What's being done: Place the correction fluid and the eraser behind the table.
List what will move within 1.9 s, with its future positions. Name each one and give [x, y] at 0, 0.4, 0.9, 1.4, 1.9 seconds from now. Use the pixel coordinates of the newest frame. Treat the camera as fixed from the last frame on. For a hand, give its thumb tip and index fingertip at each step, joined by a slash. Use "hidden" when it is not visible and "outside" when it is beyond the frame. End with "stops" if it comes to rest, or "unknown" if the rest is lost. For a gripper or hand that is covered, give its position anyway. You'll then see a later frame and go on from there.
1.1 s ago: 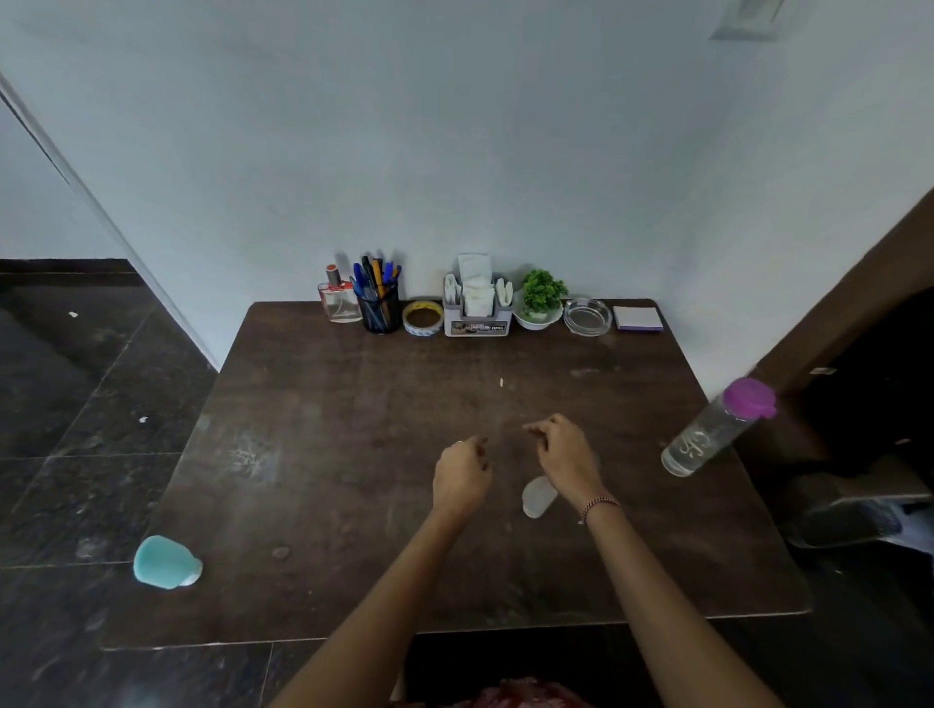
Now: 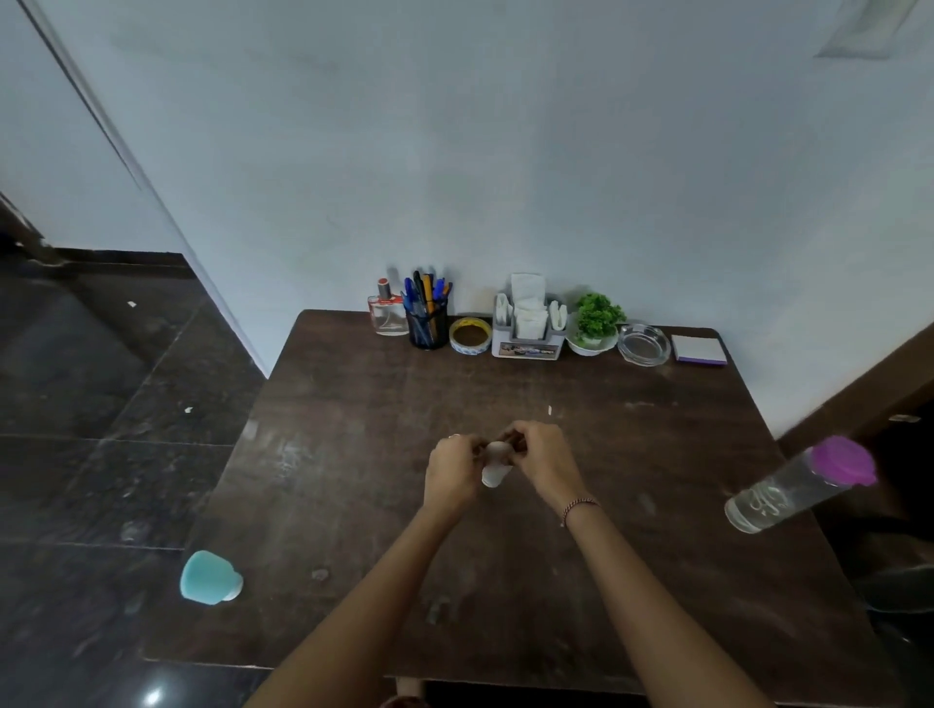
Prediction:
small translucent white bottle: [496, 463] [400, 374] [338, 306] [350, 303] [352, 308]
left hand: [478, 456]/[489, 448] [386, 369]/[394, 362] [322, 299]/[331, 300] [338, 297]/[344, 301] [336, 300]/[339, 285]
right hand: [507, 458]/[500, 445] [407, 361]/[402, 351] [336, 281]/[335, 277] [347, 284]/[352, 281] [352, 288]/[357, 281]

